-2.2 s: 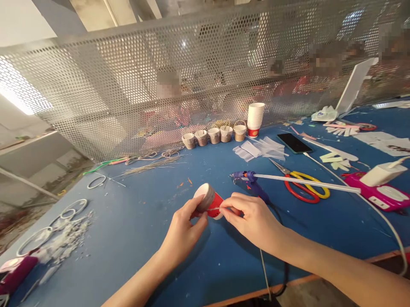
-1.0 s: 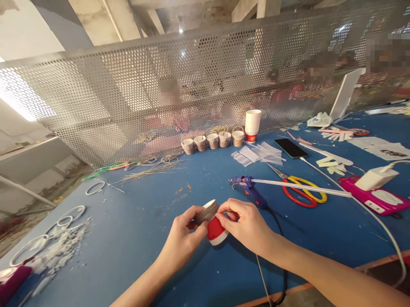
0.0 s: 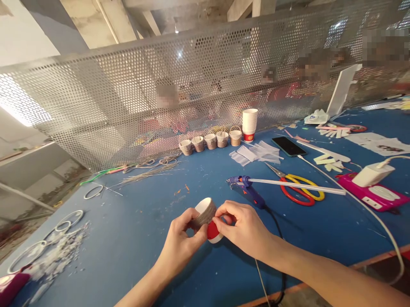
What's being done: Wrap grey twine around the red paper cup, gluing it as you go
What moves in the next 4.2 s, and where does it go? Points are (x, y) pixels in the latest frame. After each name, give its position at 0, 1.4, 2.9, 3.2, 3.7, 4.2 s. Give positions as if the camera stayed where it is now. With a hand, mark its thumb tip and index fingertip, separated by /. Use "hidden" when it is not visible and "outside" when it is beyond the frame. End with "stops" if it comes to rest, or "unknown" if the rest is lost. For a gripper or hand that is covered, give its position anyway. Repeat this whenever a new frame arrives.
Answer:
red paper cup partly wrapped in twine: (209, 220) (213, 220) (207, 209) stops
blue hot glue gun: (249, 188) (249, 188) (246, 210) (242, 218) (242, 218) (240, 226)
grey twine: (259, 273) (251, 264) (231, 256) stops
left hand: (204, 225)/(202, 233) (206, 226)/(209, 231) (203, 217)/(206, 217) (203, 217)/(206, 216) (202, 217)/(205, 218) (200, 217)/(203, 218)
right hand: (218, 219)/(219, 224) (220, 218)/(222, 223) (238, 218)/(246, 226) (236, 225)/(247, 235) (235, 226)/(245, 233) (235, 230)/(244, 236)

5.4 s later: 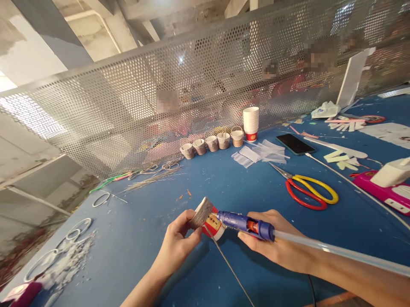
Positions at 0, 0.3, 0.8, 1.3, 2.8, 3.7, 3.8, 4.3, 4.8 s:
red paper cup partly wrapped in twine: (208, 219) (209, 216) (209, 220) (208, 221) (206, 218) (212, 231) stops
blue hot glue gun: (248, 225) (240, 242) (248, 216) (248, 218) (259, 197) stops
grey twine: (231, 269) (231, 270) (231, 271) (231, 272) (225, 287) (256, 290) stops
left hand: (201, 227)/(203, 226) (202, 227)/(204, 226) (200, 228)/(200, 228) (200, 228)/(200, 227) (202, 234)/(206, 235) (207, 239)/(209, 241) (207, 238)/(208, 241) (206, 237)/(207, 242) (205, 237)/(205, 245)
right hand: (241, 232)/(257, 243) (238, 249)/(246, 251) (243, 226)/(259, 241) (242, 228)/(256, 245) (221, 258)/(225, 242) (219, 229)/(221, 233) (220, 230)/(221, 234) (220, 231)/(225, 235) (221, 231)/(225, 234)

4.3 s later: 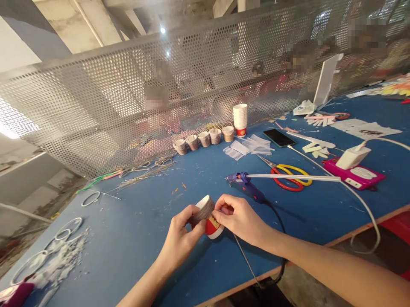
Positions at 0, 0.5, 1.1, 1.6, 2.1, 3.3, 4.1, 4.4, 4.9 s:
red paper cup partly wrapped in twine: (208, 217) (208, 217) (210, 216) (213, 216) (210, 212) (202, 202) stops
blue hot glue gun: (248, 184) (248, 184) (248, 184) (248, 184) (248, 184) (241, 180) (237, 210) (235, 219) (236, 217)
grey twine: (245, 258) (244, 256) (243, 251) (245, 253) (247, 262) (232, 256) (232, 252) stops
left hand: (203, 220)/(203, 225) (202, 221)/(201, 227) (201, 221)/(205, 232) (202, 217)/(206, 223) (206, 222)/(209, 219) (197, 209)/(199, 208) (203, 209)/(204, 206) stops
right hand: (215, 214)/(219, 217) (216, 214)/(219, 216) (219, 216)/(219, 215) (218, 215)/(221, 215) (216, 218)/(220, 221) (235, 186)/(236, 193) (233, 217)/(239, 219) (234, 224)/(236, 223) (234, 223)/(239, 222)

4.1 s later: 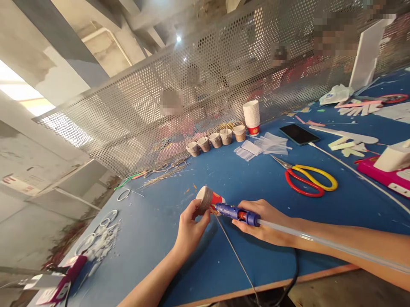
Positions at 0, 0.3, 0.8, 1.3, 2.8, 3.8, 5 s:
blue hot glue gun: (239, 214) (238, 223) (239, 221) (241, 218) (244, 212) (245, 205) (256, 193)
grey twine: (236, 255) (236, 256) (236, 255) (235, 255) (229, 255) (228, 257) (234, 274)
left hand: (208, 210)/(210, 207) (209, 211)/(210, 206) (208, 211)/(210, 206) (207, 212)/(209, 209) (207, 214)/(205, 212) (205, 215)/(203, 213) (204, 220)/(207, 220)
right hand: (236, 220)/(243, 223) (237, 227)/(240, 226) (239, 226)/(244, 226) (238, 223)/(244, 224) (238, 219)/(252, 225) (240, 213)/(260, 222) (216, 242)/(223, 229)

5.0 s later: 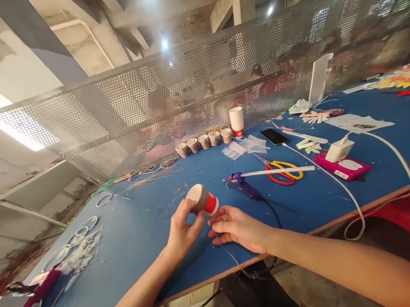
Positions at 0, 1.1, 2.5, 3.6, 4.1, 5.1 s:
red paper cup partly wrapped in twine: (202, 200) (215, 219) (216, 218) (211, 206) stops
blue hot glue gun: (243, 183) (243, 183) (243, 183) (237, 180) (244, 219) (244, 222)
grey twine: (228, 252) (258, 264) (259, 266) (239, 243) (238, 248) (237, 250)
left hand: (198, 211)/(201, 211) (211, 223)/(211, 226) (213, 226)/(212, 228) (207, 214)/(206, 216) stops
right hand: (211, 227)/(216, 217) (223, 215)/(224, 219) (222, 221)/(224, 224) (235, 185)/(236, 186) (235, 224)/(247, 233) (234, 227)/(245, 235)

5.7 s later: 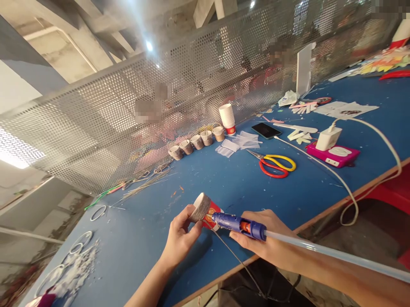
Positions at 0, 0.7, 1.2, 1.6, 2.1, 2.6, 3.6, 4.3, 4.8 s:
red paper cup partly wrapped in twine: (206, 212) (207, 212) (208, 214) (209, 216) (206, 214) (208, 213) (204, 216) (211, 227) (210, 227)
blue hot glue gun: (242, 225) (242, 224) (243, 228) (247, 211) (241, 179) (242, 188) stops
grey twine: (235, 256) (235, 257) (235, 261) (234, 261) (230, 256) (231, 254) (242, 265) (251, 277) (249, 276)
left hand: (202, 220)/(202, 222) (202, 220)/(202, 223) (202, 222)/(204, 225) (202, 224)/(203, 227) (200, 218)/(200, 217) (202, 223)/(202, 226) (204, 225)/(206, 220) (210, 227)/(212, 225) (208, 228)/(208, 228)
right hand: (232, 230)/(247, 239) (232, 231)/(247, 239) (233, 233)/(249, 244) (240, 219)/(254, 233) (233, 183)/(237, 192) (254, 200)/(261, 202) (216, 226)/(218, 229) (216, 221)/(218, 230) (219, 224)/(218, 232)

